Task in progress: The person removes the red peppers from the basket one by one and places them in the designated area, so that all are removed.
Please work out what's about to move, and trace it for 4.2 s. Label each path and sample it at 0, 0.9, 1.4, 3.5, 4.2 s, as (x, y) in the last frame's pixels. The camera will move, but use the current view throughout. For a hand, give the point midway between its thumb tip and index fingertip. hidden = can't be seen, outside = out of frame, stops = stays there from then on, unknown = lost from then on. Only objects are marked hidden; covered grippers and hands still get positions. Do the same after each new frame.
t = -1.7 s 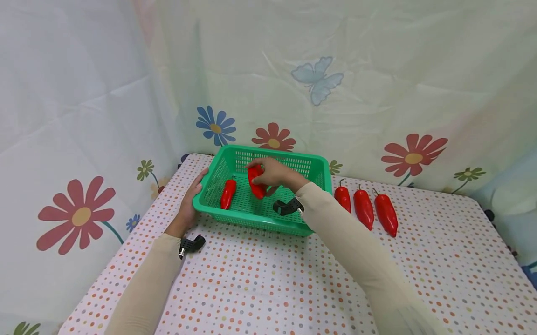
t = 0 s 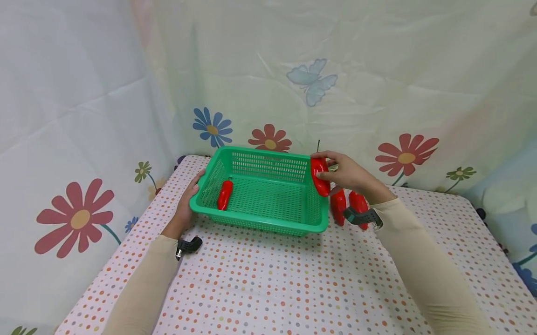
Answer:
broad red pepper: (321, 176) (360, 183) (390, 194) (400, 214) (400, 214)
right hand: (326, 167) (364, 177) (396, 185) (405, 195) (333, 166)

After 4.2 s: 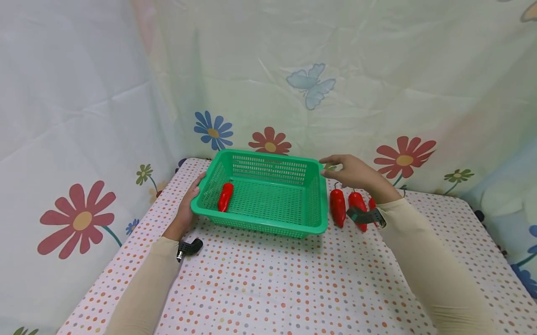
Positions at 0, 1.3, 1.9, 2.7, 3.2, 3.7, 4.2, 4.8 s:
right hand: (333, 168) (221, 173) (223, 189) (236, 195) (238, 195) (240, 199) stops

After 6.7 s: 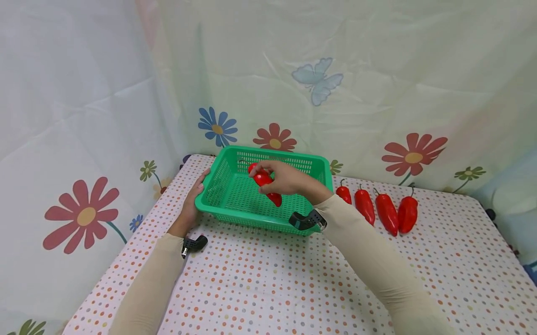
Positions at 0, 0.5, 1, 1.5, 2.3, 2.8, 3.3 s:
slender red pepper: (265, 184) (288, 198) (299, 196) (342, 190) (399, 190) (425, 199) (436, 212)
right hand: (267, 185) (291, 195) (307, 200) (350, 191) (411, 186) (440, 190) (453, 204)

